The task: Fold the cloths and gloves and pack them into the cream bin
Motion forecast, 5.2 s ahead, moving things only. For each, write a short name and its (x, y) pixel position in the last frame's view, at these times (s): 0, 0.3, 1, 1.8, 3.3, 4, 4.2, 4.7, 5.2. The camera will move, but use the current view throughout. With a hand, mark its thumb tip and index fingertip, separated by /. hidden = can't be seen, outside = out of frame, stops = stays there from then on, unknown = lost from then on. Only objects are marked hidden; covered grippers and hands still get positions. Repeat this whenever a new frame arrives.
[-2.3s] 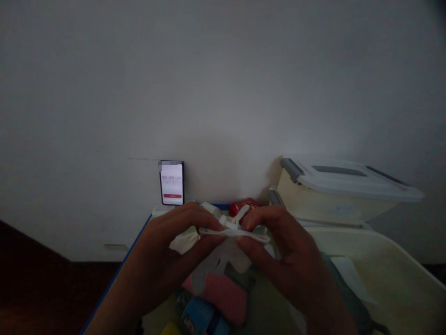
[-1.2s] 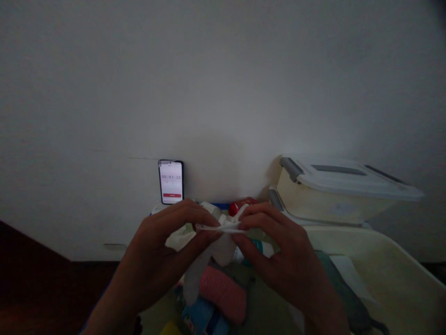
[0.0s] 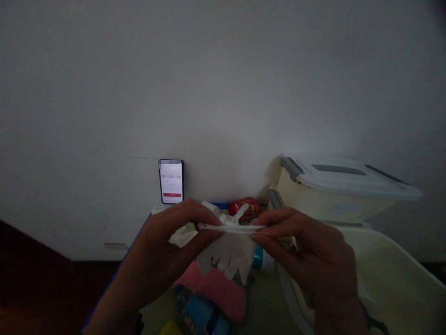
white fabric glove: (230, 248) (231, 248) (234, 256) (254, 248) (234, 253) (231, 248) (221, 234) (231, 251) (223, 257)
left hand: (215, 231)/(219, 229) (214, 229)/(218, 230) (230, 234)/(231, 232) (223, 239)/(223, 245) (217, 227)/(218, 232) (222, 231)/(219, 230) (222, 227)/(219, 225) (225, 237)/(233, 224) (223, 233)/(230, 230)
right hand: (255, 238)/(262, 240) (259, 237)/(269, 235) (236, 245)/(237, 231) (281, 201)/(279, 201) (246, 231)/(250, 226) (242, 225)/(247, 226) (234, 242)/(231, 226) (239, 234)/(241, 227) (238, 235)/(236, 234)

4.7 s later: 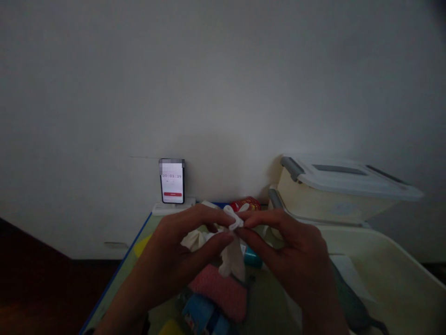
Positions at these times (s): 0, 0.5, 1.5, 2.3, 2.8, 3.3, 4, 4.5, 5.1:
white fabric glove: (232, 249) (224, 256) (228, 242) (228, 242) (221, 250) (231, 258) (233, 268) (230, 268) (228, 270)
left hand: (227, 236)/(234, 223) (224, 232)/(231, 229) (223, 225)/(225, 226) (223, 227)/(228, 226) (224, 230)/(221, 225) (217, 232)/(223, 230) (217, 244)/(229, 249) (215, 242)/(227, 248) (212, 243)/(226, 248)
right hand: (240, 233)/(243, 226) (239, 234)/(237, 233) (234, 231)/(233, 236) (236, 231)/(232, 233) (238, 241)/(228, 235) (249, 233)/(247, 228) (246, 241)/(246, 236) (246, 245)/(246, 242) (241, 254)/(239, 231)

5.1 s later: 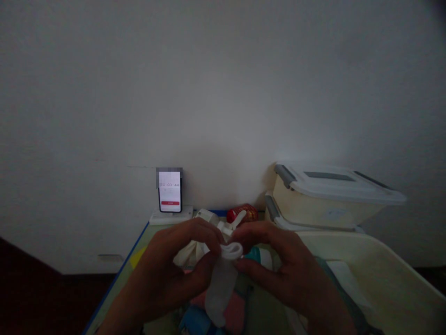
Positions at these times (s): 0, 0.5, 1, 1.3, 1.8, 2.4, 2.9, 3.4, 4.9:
white fabric glove: (222, 279) (232, 280) (231, 276) (229, 276) (226, 276) (219, 278) (220, 278) (221, 273) (225, 277)
left hand: (208, 253)/(220, 257) (214, 250)/(217, 244) (213, 246)/(213, 246) (213, 245)/(216, 241) (216, 241)/(222, 241) (215, 241)/(218, 241) (216, 242)/(218, 243) (215, 238)/(220, 238) (210, 246)/(226, 252)
right hand: (236, 263)/(233, 240) (237, 255)/(233, 248) (238, 252)/(236, 244) (242, 252)/(242, 248) (244, 241)/(239, 244) (246, 243)/(242, 242) (245, 243)/(241, 243) (244, 243)/(241, 241) (246, 258)/(241, 255)

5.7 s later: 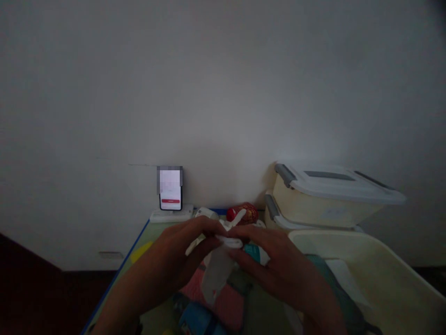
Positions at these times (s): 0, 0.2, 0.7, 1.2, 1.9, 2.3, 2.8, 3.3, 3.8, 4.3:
white fabric glove: (219, 268) (226, 270) (229, 270) (236, 257) (248, 246) (265, 239) (251, 243) (249, 237) stops
left hand: (214, 242)/(223, 236) (215, 240)/(221, 236) (219, 244)/(228, 233) (227, 252)/(226, 245) (230, 262)/(229, 241) (224, 244)/(230, 248) (230, 259)/(229, 240) (222, 240)/(220, 244) (232, 250)/(225, 242) (225, 236)/(222, 241)
right hand: (232, 257)/(225, 243) (235, 249)/(231, 244) (233, 245)/(231, 243) (243, 222)/(245, 219) (263, 213)/(258, 216) (292, 201)/(287, 202) (267, 209)/(262, 211) (261, 208)/(258, 208) (263, 207)/(261, 210) (266, 206)/(264, 207)

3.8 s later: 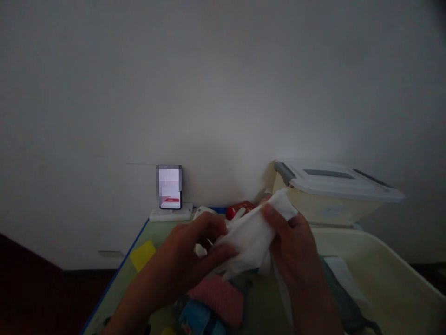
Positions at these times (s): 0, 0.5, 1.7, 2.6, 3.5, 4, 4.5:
white fabric glove: (251, 237) (249, 235) (268, 223) (233, 233) (220, 252) (250, 238) (272, 241)
left hand: (231, 247)/(224, 240) (224, 234)/(221, 239) (226, 257)/(230, 238) (229, 254)/(239, 226) (221, 225)/(224, 229) (228, 261)/(225, 258) (232, 251)/(234, 243)
right hand: (262, 204)/(260, 208) (265, 204)/(263, 205) (297, 190)/(294, 192) (237, 213)/(246, 201) (230, 222)/(231, 217) (278, 198)/(274, 201) (308, 192)/(298, 187)

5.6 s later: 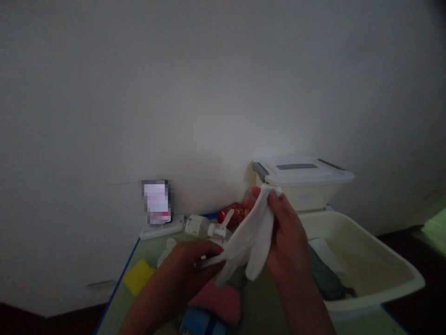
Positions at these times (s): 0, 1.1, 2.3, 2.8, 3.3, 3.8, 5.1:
white fabric glove: (252, 234) (266, 240) (234, 256) (240, 251) (241, 244) (241, 244) (252, 234)
left hand: (219, 264)/(226, 263) (230, 274)/(231, 283) (220, 291)/(227, 291) (220, 294)/(218, 301) (215, 288)/(219, 306) (209, 312)/(204, 324) (241, 294)/(237, 250)
right hand: (273, 191)/(265, 193) (296, 191)/(286, 192) (247, 209)/(249, 212) (257, 203)/(260, 207) (262, 201)/(263, 206) (260, 204)/(261, 207) (266, 199)/(270, 199)

